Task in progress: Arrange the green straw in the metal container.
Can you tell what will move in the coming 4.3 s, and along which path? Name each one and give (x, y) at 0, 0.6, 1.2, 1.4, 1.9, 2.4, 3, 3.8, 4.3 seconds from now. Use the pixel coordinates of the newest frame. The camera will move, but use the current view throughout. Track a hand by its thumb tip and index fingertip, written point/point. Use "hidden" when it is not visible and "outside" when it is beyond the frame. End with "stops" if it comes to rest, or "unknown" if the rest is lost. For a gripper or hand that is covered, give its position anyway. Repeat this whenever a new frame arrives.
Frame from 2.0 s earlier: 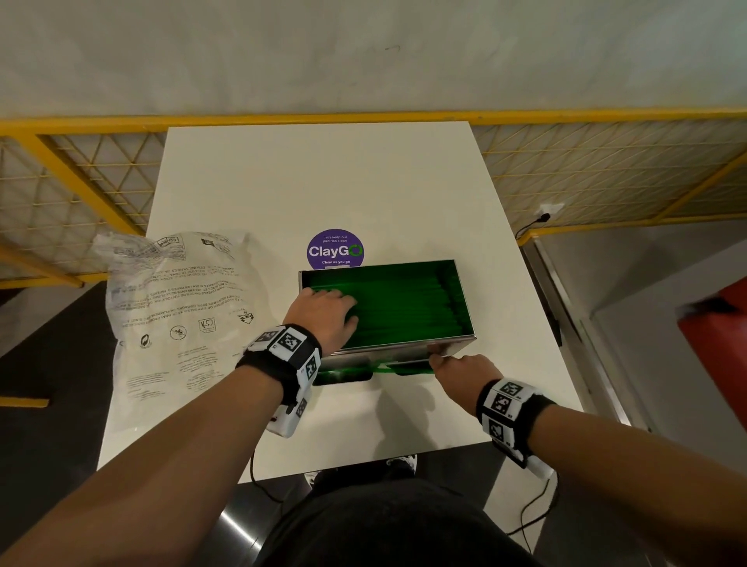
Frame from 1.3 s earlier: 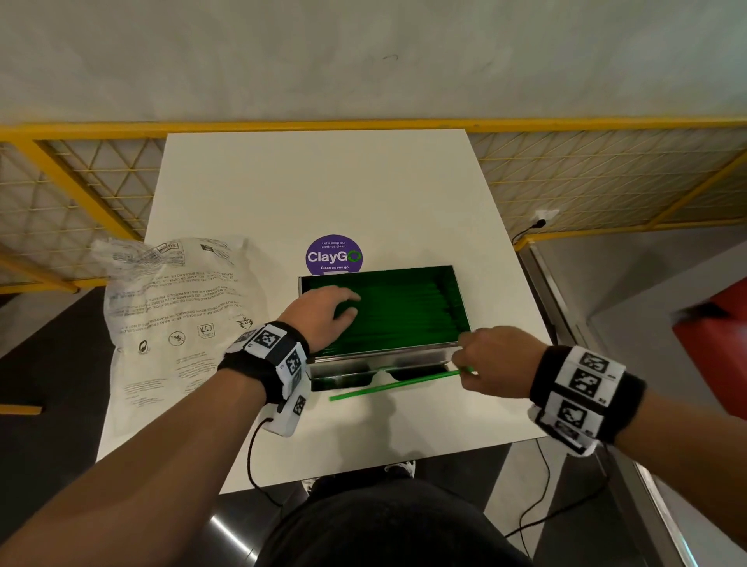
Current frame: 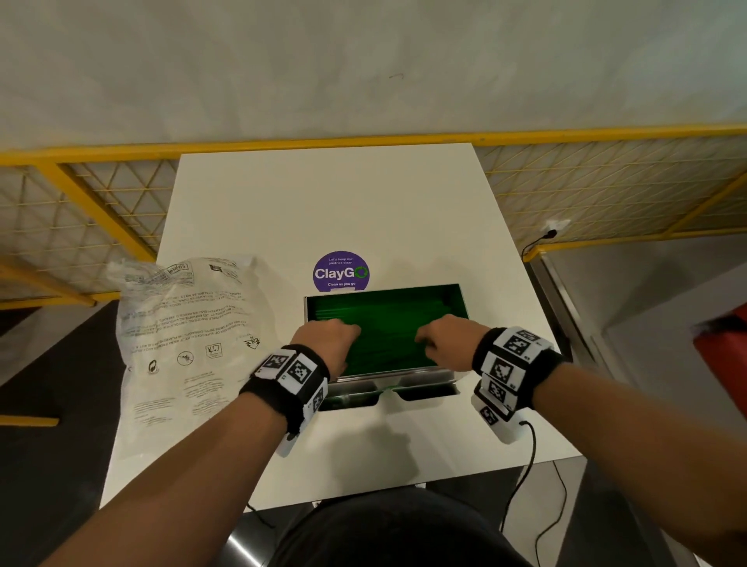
left hand: (342, 354)/(349, 338) (348, 352)/(351, 340) (358, 344)/(352, 337) (360, 343)/(352, 331) (381, 364)/(350, 384) (378, 357)/(353, 369) (371, 352)/(365, 341) (378, 348)/(347, 323) (370, 352)/(348, 328)
right hand: (428, 344)/(417, 340) (433, 346)/(422, 353) (426, 345)/(413, 346) (428, 335)/(416, 335) (426, 345)/(427, 359) (431, 347)/(424, 354) (390, 363)/(396, 341) (398, 337)/(407, 323) (414, 340)/(418, 340)

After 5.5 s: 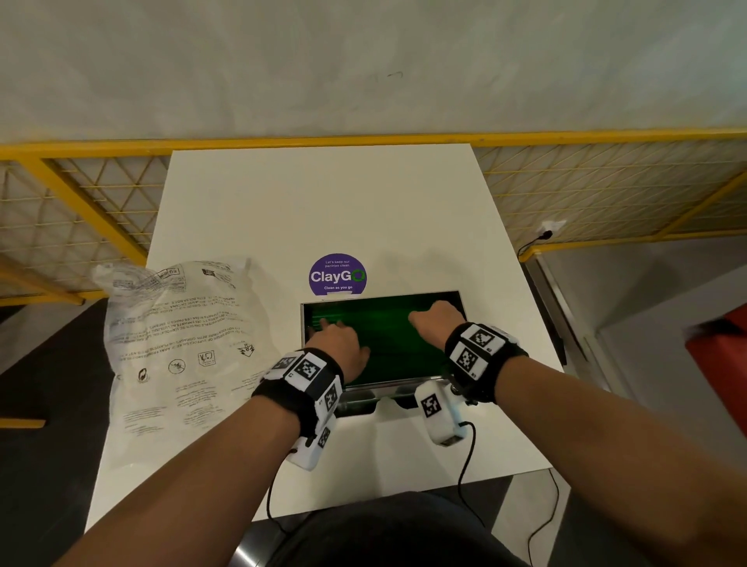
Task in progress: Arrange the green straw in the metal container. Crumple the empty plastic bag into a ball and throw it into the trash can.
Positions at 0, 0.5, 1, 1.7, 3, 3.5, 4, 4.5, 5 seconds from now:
clear printed plastic bag: (182, 352) (182, 352) (182, 352) (182, 352) (182, 352) (182, 352) (182, 352) (182, 352) (200, 351)
left hand: (365, 345)/(340, 330) (386, 373)/(372, 376) (350, 361)/(354, 352) (335, 339)/(351, 328) (338, 352)/(352, 329) (341, 349)/(349, 331) (336, 351)/(348, 349) (335, 325)/(336, 314) (249, 425)/(197, 363)
right hand: (415, 320)/(428, 327) (417, 307)/(431, 325) (425, 359)/(413, 354) (411, 361)/(410, 352) (413, 349)/(402, 322) (424, 340)/(409, 322) (428, 350)/(412, 342) (422, 331)/(415, 315) (511, 339)/(509, 322)

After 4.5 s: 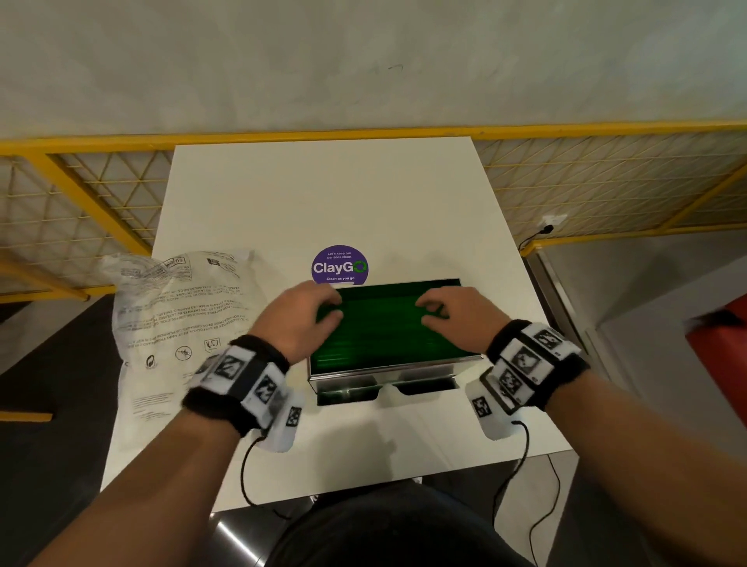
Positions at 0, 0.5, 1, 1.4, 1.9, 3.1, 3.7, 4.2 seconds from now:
clear printed plastic bag: (187, 334) (205, 339) (191, 331) (149, 392) (340, 518) (367, 484) (505, 515) (576, 516)
left hand: (338, 310)/(338, 300) (254, 411)/(202, 351) (198, 395)/(196, 381) (220, 472)/(209, 414) (332, 551)/(332, 515) (365, 482)/(379, 459) (503, 527)/(513, 483) (567, 509)/(545, 423)
right hand: (423, 317)/(416, 302) (510, 323)/(508, 306) (278, 420)/(257, 364) (229, 439)/(227, 387) (313, 552)/(343, 416) (355, 532)/(438, 425) (461, 523)/(460, 487) (535, 520)/(555, 475)

